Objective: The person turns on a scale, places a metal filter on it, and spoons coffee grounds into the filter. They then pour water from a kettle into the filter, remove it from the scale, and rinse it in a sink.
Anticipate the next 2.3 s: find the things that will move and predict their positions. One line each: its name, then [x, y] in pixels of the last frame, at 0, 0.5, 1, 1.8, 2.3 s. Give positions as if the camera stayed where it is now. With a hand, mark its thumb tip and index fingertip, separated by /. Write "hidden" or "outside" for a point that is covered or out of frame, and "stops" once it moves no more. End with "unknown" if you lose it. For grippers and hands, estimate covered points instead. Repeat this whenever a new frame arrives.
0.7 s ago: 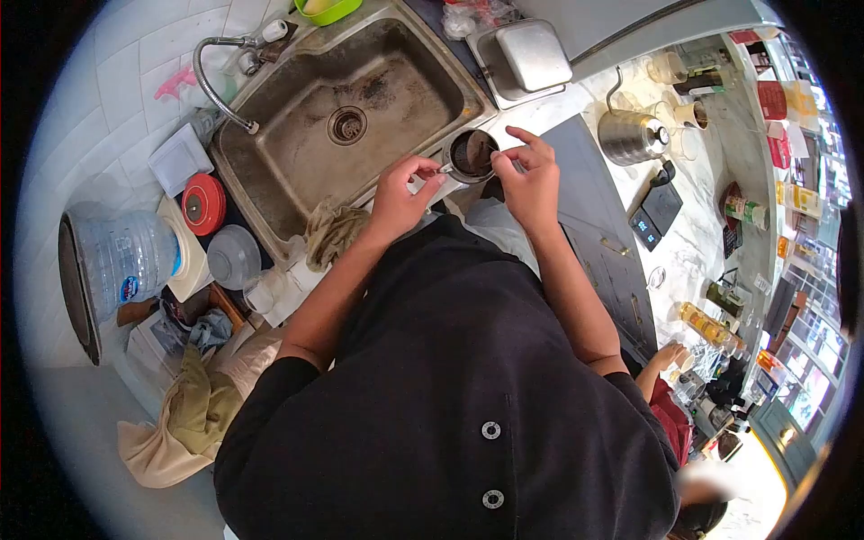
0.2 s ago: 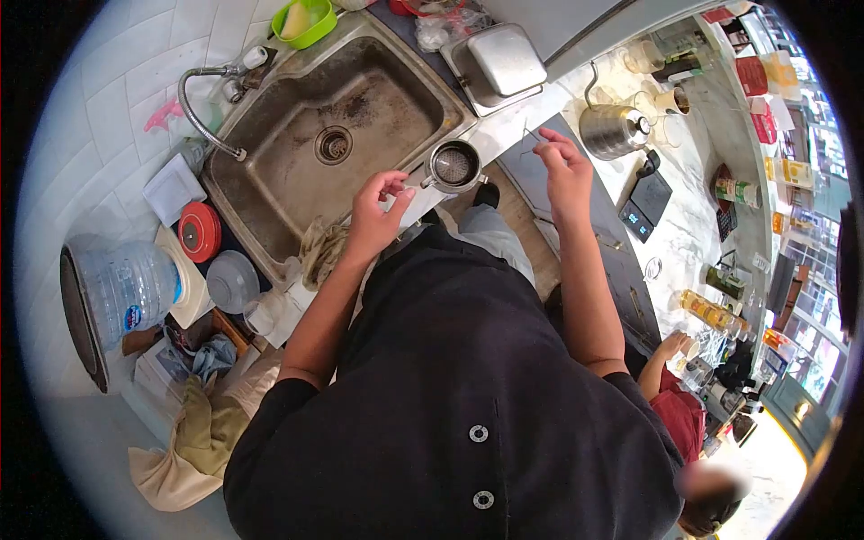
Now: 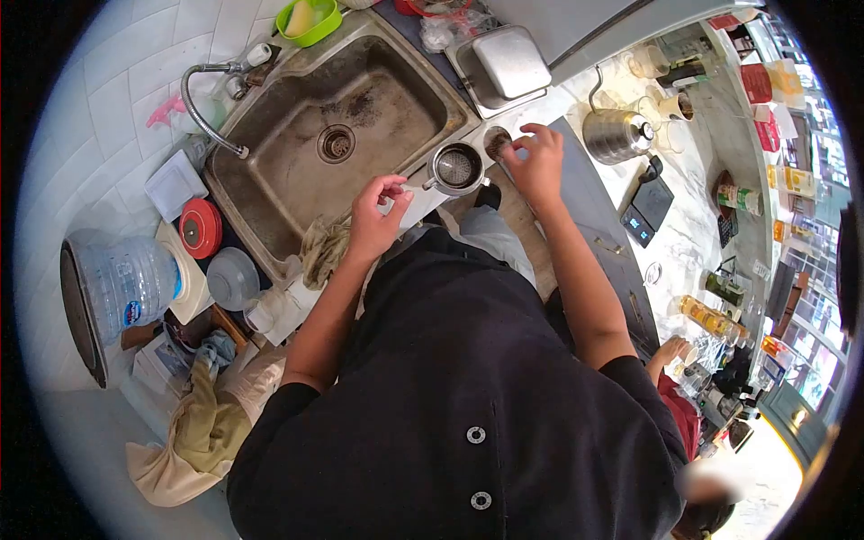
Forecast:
left hand: [408, 196]/[403, 182] [401, 197]/[396, 185] [403, 192]/[399, 180] [394, 94]/[386, 84] [433, 51]/[423, 26]
right hand: [511, 146]/[515, 147] [490, 149]/[497, 143] [490, 149]/[498, 144] [499, 24]/[499, 21] [478, 21]/[464, 22]

